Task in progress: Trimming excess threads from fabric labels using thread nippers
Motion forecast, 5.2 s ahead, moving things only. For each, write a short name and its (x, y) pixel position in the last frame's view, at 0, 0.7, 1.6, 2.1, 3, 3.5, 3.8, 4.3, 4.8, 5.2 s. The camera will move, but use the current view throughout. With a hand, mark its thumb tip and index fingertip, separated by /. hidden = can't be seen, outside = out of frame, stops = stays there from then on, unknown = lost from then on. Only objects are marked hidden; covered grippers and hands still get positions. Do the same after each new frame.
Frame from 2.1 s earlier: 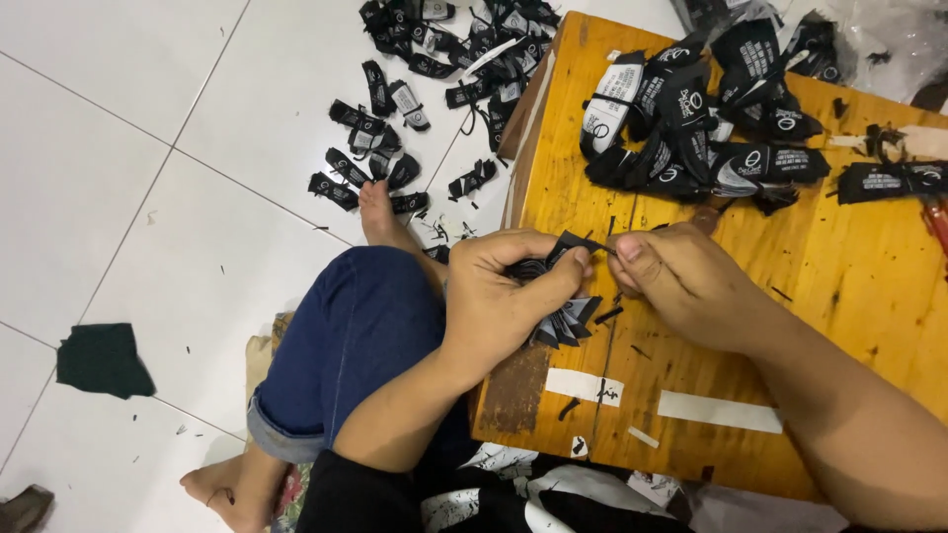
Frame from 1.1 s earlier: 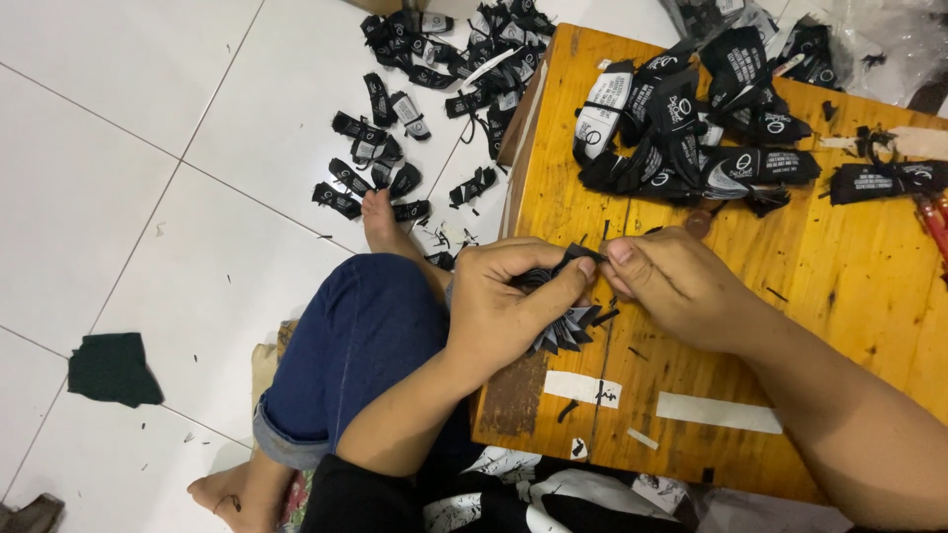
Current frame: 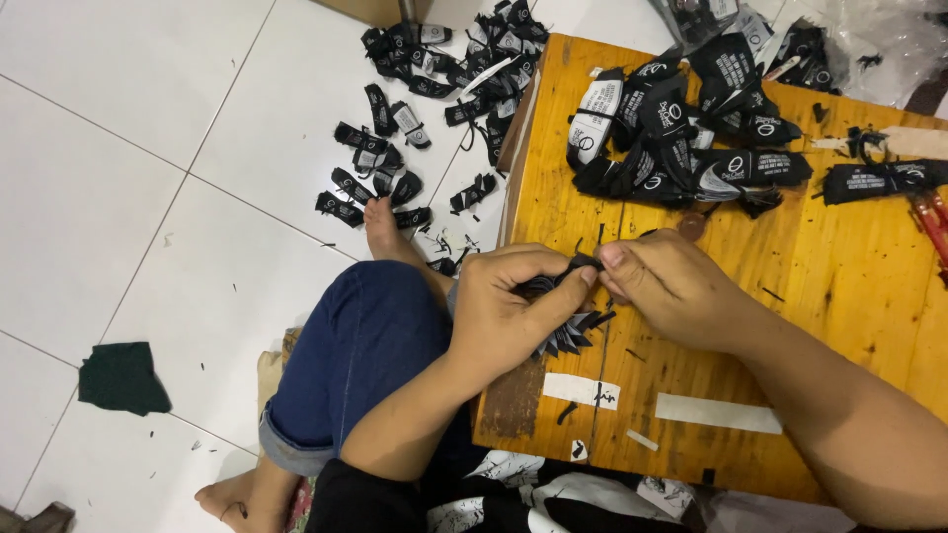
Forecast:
bundle of black fabric labels: (563, 299) (547, 263) (560, 260) (566, 251) (557, 253) (559, 256) (554, 257) (556, 268) (543, 253) (536, 256)
thread nippers: (597, 264) (645, 263) (665, 241) (675, 239) (664, 236) (664, 242) (668, 243) (704, 204) (602, 242) (591, 246)
left hand: (591, 274)/(592, 280) (590, 280)/(546, 169) (601, 286)/(551, 216) (573, 248)/(569, 252) (548, 239)/(551, 253) (543, 236)/(552, 222) (589, 267)/(576, 243) (588, 265)/(589, 277) (573, 248)/(572, 245) (569, 245)/(569, 240)
right hand: (609, 242)/(632, 307) (583, 272)/(576, 269) (595, 250)/(600, 239) (593, 250)/(596, 240) (584, 258)/(592, 246) (589, 256)/(584, 244) (593, 248)/(591, 238) (646, 215)/(635, 209) (623, 226)/(579, 274) (611, 230)/(606, 293)

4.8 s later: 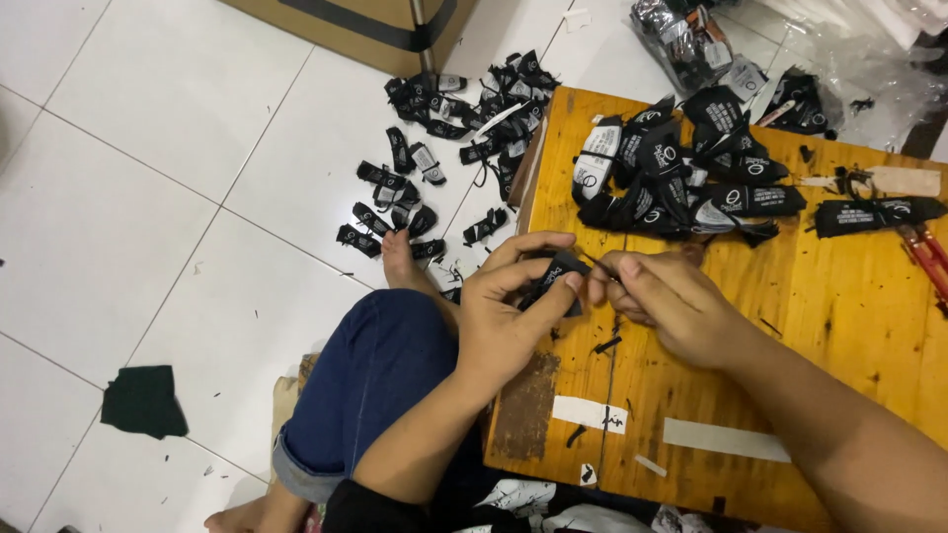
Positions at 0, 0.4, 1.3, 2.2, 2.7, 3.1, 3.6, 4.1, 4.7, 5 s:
bundle of black fabric labels: (552, 280) (545, 282) (548, 284) (550, 287) (551, 292) (553, 292) (554, 293) (559, 295) (559, 287) (575, 289)
thread nippers: (607, 271) (597, 275) (598, 275) (598, 277) (599, 277) (600, 277) (601, 280) (601, 280) (621, 261) (649, 276)
left hand: (580, 275)/(579, 273) (576, 272)/(576, 268) (573, 272)/(575, 266) (588, 281)/(591, 275) (592, 282)/(592, 278) (595, 284)/(594, 277) (596, 288)/(598, 283) (600, 289)/(602, 284) (597, 283)/(596, 279) (564, 265)/(596, 272)
right hand: (626, 256)/(587, 301) (615, 259)/(612, 318) (611, 258)/(623, 319) (614, 257)/(621, 321) (612, 259)/(629, 322) (611, 261)/(631, 324) (614, 262)/(631, 325) (614, 260)/(631, 325) (644, 252)/(620, 308) (587, 293)/(586, 277)

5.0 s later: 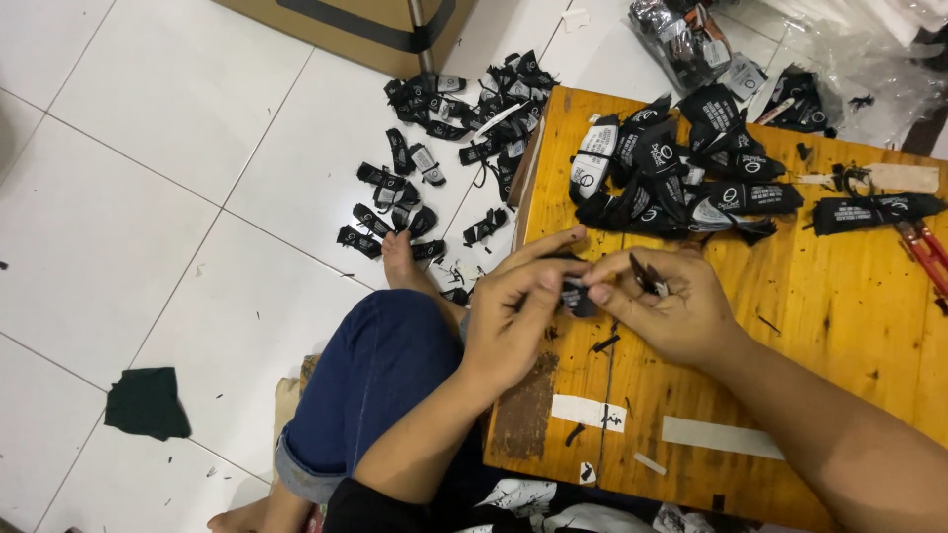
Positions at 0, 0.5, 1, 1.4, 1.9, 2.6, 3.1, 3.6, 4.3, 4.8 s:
bundle of black fabric labels: (572, 290) (569, 278) (569, 280) (568, 278) (568, 280) (562, 286) (563, 287) (558, 293) (557, 293) (550, 286)
thread nippers: (646, 277) (656, 255) (656, 253) (656, 253) (670, 261) (672, 266) (670, 266) (665, 261) stops
left hand: (559, 267)/(592, 273) (576, 289)/(569, 219) (570, 289)/(561, 216) (573, 287)/(561, 244) (584, 289)/(566, 262) (587, 289)/(589, 281) (588, 290)/(591, 281) (590, 290)/(585, 290) (586, 287)/(584, 285) (580, 282)/(573, 278)
right hand: (584, 295)/(583, 278) (588, 273)/(596, 257) (589, 275)/(601, 254) (590, 269)/(601, 251) (590, 271)/(598, 256) (597, 292)/(601, 276) (591, 304)/(594, 276) (601, 283)/(604, 270) (616, 271)/(609, 258) (593, 284)/(595, 261)

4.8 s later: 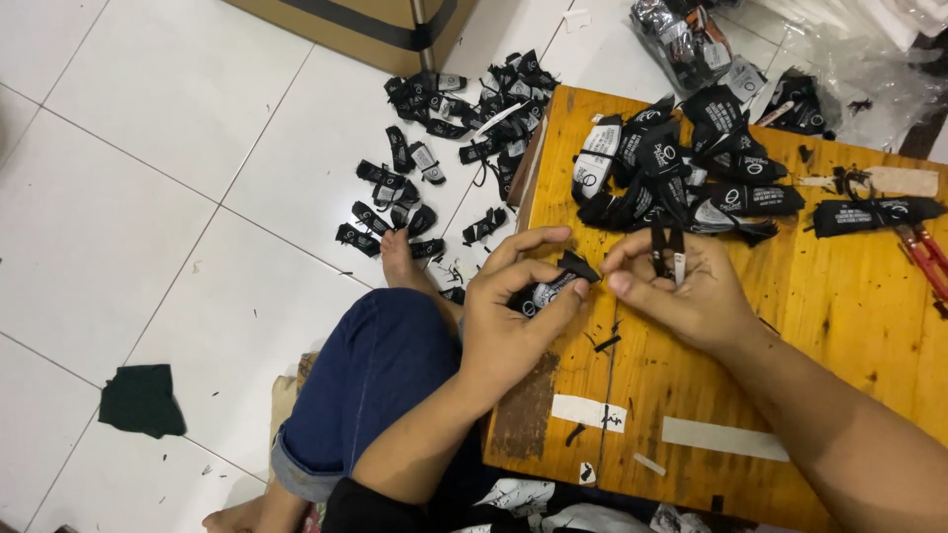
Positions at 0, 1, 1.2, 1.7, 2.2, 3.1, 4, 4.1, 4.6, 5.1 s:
bundle of black fabric labels: (551, 286) (535, 280) (535, 279) (536, 278) (535, 278) (534, 278) (535, 277) (535, 277) stops
thread nippers: (668, 255) (592, 275) stops
left hand: (581, 282)/(575, 278) (566, 272)/(567, 264) (564, 272)/(566, 266) (563, 270)/(563, 262) (566, 267)/(567, 262) (564, 265)/(565, 260) (562, 266)/(566, 259) (563, 266)/(567, 259) (561, 267)/(565, 260) (569, 271)/(570, 265)
right hand: (594, 284)/(596, 261) (613, 258)/(609, 320) (609, 260)/(609, 322) (605, 259)/(610, 322) (603, 258)/(612, 322) (604, 254)/(617, 323) stops

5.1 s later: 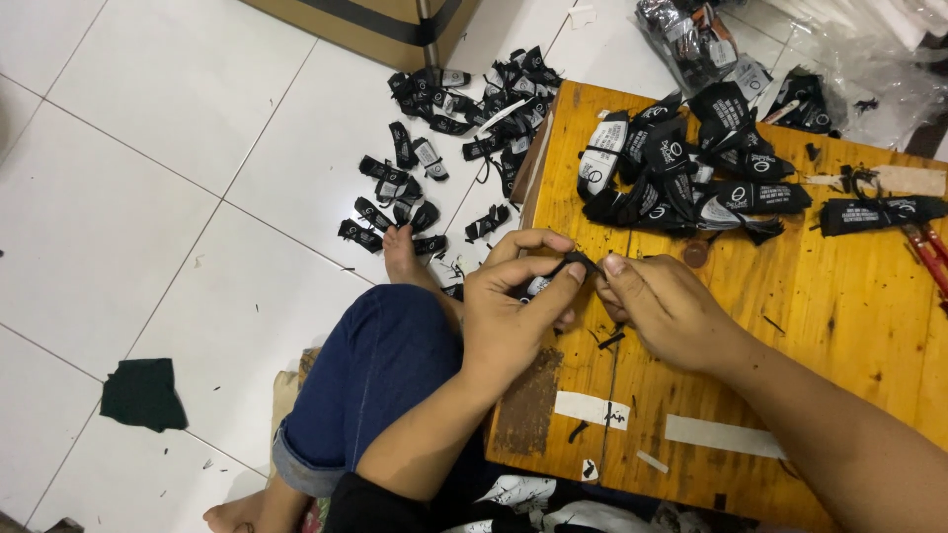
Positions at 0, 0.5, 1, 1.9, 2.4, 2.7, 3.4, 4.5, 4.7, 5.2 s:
bundle of black fabric labels: (547, 278) (549, 279) (548, 279) (548, 282) (574, 287) (576, 282) (586, 280) (575, 298) (576, 296) (562, 279)
thread nippers: (597, 269) (598, 269) (597, 270) (601, 262) (663, 265) (649, 294) (671, 252) (665, 258) (665, 257) (630, 260)
left hand: (576, 266)/(577, 261) (579, 272)/(581, 262) (579, 272)/(581, 263) (580, 274)/(583, 264) (579, 271)/(596, 254) (574, 274)/(582, 227) (599, 290)/(584, 261) (597, 290)/(595, 283) (593, 289)/(590, 286) (579, 279)/(575, 270)
right hand: (607, 248)/(632, 320) (611, 249)/(629, 318) (610, 250)/(627, 316) (618, 245)/(631, 312) (603, 281)/(605, 263) (592, 318)/(592, 308) (613, 269)/(617, 266) (600, 268)/(598, 254) (607, 264)/(603, 255) (656, 243)/(599, 269)

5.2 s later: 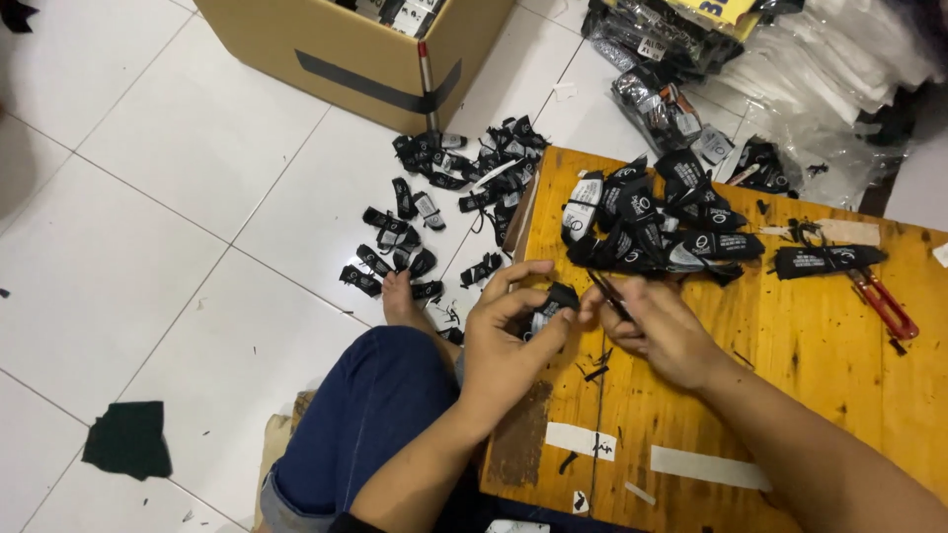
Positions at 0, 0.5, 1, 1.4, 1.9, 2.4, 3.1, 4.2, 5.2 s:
thread nippers: (610, 296) (583, 309) (581, 309) (583, 309) (582, 309) (583, 309) (581, 309) (582, 314) (625, 305)
left hand: (565, 311)/(561, 303) (563, 308)/(563, 311) (561, 307)/(562, 313) (561, 309)/(565, 313) (564, 309)/(563, 313) (564, 309)/(566, 311) (564, 312)/(566, 314) (568, 319)/(570, 325) (560, 312)/(548, 265)
right hand: (632, 280)/(583, 305) (597, 291)/(598, 349) (594, 296)/(609, 349) (593, 295)/(612, 349) (594, 295)/(614, 349) (592, 294)/(615, 348) (593, 296)/(615, 347) (592, 295)/(613, 352) (578, 333)/(580, 325)

